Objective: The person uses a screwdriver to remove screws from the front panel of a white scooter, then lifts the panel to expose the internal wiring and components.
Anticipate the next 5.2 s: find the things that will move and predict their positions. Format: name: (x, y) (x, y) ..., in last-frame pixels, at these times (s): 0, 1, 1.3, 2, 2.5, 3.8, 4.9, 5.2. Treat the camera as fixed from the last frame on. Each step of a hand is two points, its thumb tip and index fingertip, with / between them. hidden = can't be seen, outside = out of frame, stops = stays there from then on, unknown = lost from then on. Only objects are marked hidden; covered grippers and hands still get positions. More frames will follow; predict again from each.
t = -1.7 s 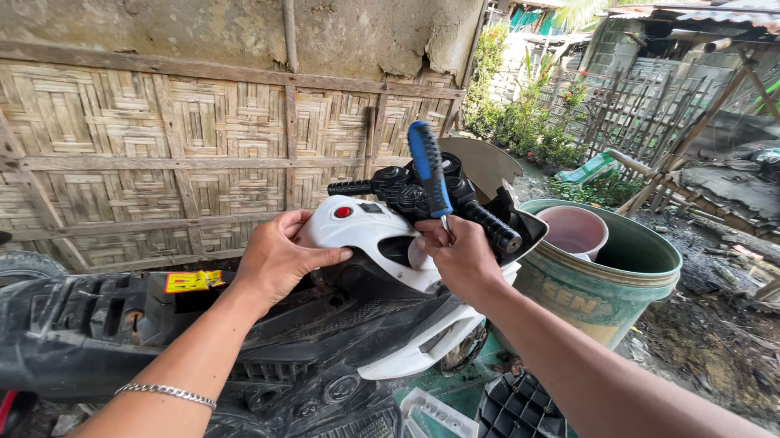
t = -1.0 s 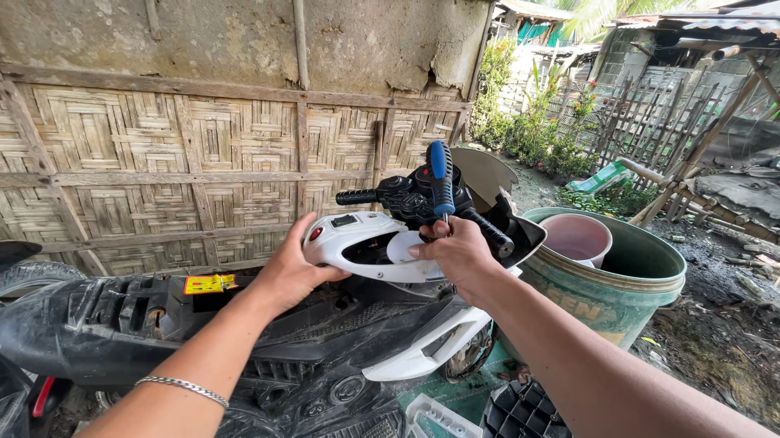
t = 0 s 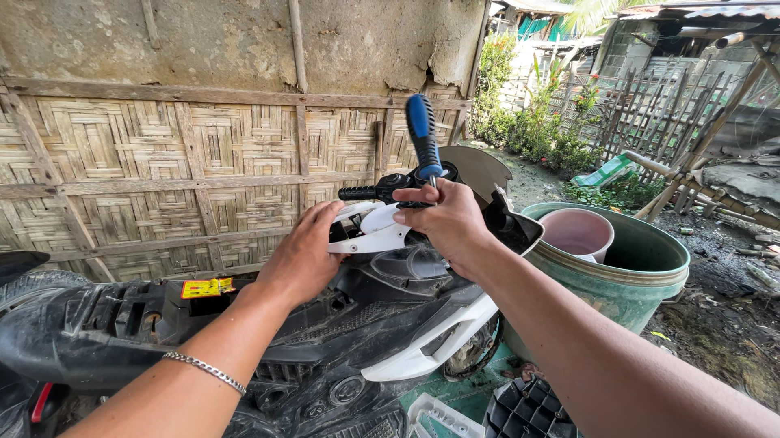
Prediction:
blue and black screwdriver: (429, 167) (420, 177) (412, 149) (383, 268) (381, 303) (357, 268) (370, 248) (370, 241)
white plastic scooter panel: (366, 230) (338, 203) (333, 206) (342, 217) (335, 217) (312, 209) (321, 209) (318, 209)
left hand: (342, 249)/(337, 200) (320, 211)/(324, 193) (315, 223)/(324, 194) (300, 234)/(306, 214) (295, 238)/(301, 215) (315, 185)/(315, 193) (342, 183)/(325, 193) (334, 176)/(313, 189)
right hand: (399, 217)/(432, 201) (425, 180)/(402, 197) (412, 172)/(394, 177) (366, 272)/(358, 264) (367, 259)/(355, 258) (346, 235)/(345, 233) (355, 234)/(361, 224) (360, 247)/(366, 229)

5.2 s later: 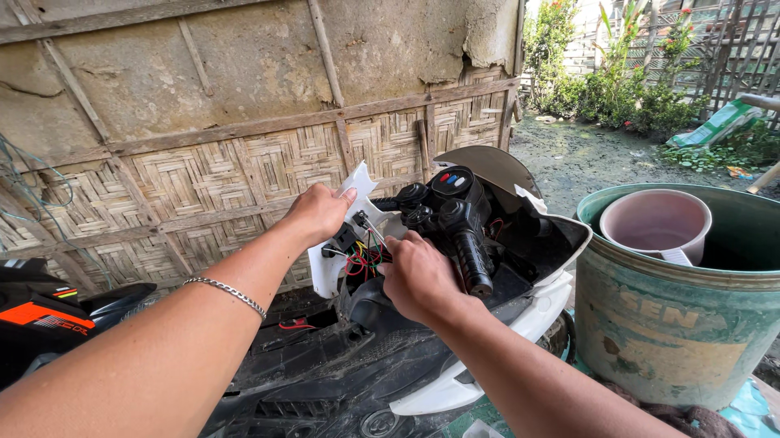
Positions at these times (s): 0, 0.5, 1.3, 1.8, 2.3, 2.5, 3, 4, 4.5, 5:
left hand: (352, 192)/(336, 208) (358, 185)/(345, 206) (362, 182)/(352, 200) (365, 180)/(353, 196) (365, 180)/(356, 201) (366, 180)/(357, 202) (367, 183)/(354, 201) (364, 186)/(353, 201) (368, 226)/(369, 208) (385, 233)/(378, 261)
right hand: (383, 266)/(389, 245) (379, 264)/(385, 254) (379, 259)/(389, 248) (365, 261)/(403, 265) (403, 263)/(404, 268) (399, 267)/(399, 244) (385, 268)/(401, 261) (376, 265)/(395, 257) (390, 254)/(394, 260) (384, 249)/(400, 256)

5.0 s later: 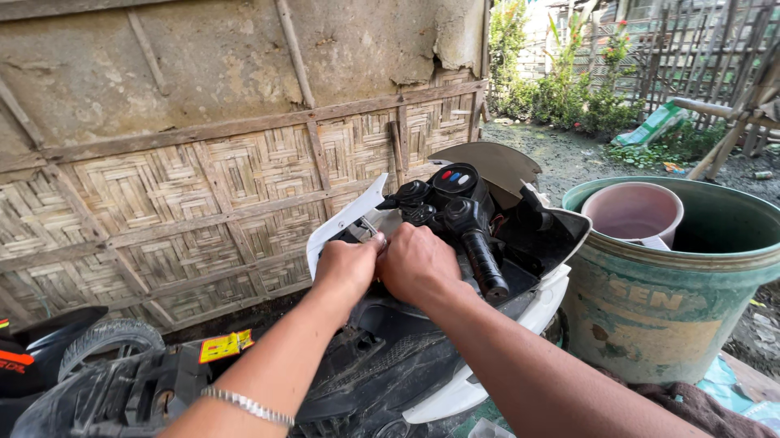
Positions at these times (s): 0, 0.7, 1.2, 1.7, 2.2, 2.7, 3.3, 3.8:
blue and black screwdriver: (390, 247) (401, 264) (386, 260) (385, 264) (397, 265) (396, 265) (395, 263) (395, 256)
left hand: (382, 238)/(376, 267) (381, 241)/(376, 255) (375, 248)/(374, 254) (373, 243)/(377, 249) (339, 190)/(335, 199) (333, 183)/(336, 204) (341, 184)/(341, 199) (349, 184)/(342, 199)
right hand: (385, 254)/(400, 260) (404, 284)/(416, 284) (386, 268)/(401, 275) (389, 291)/(407, 282) (394, 282)/(408, 267) (390, 282)/(405, 271) (391, 282)/(412, 270) (392, 283)/(409, 254)

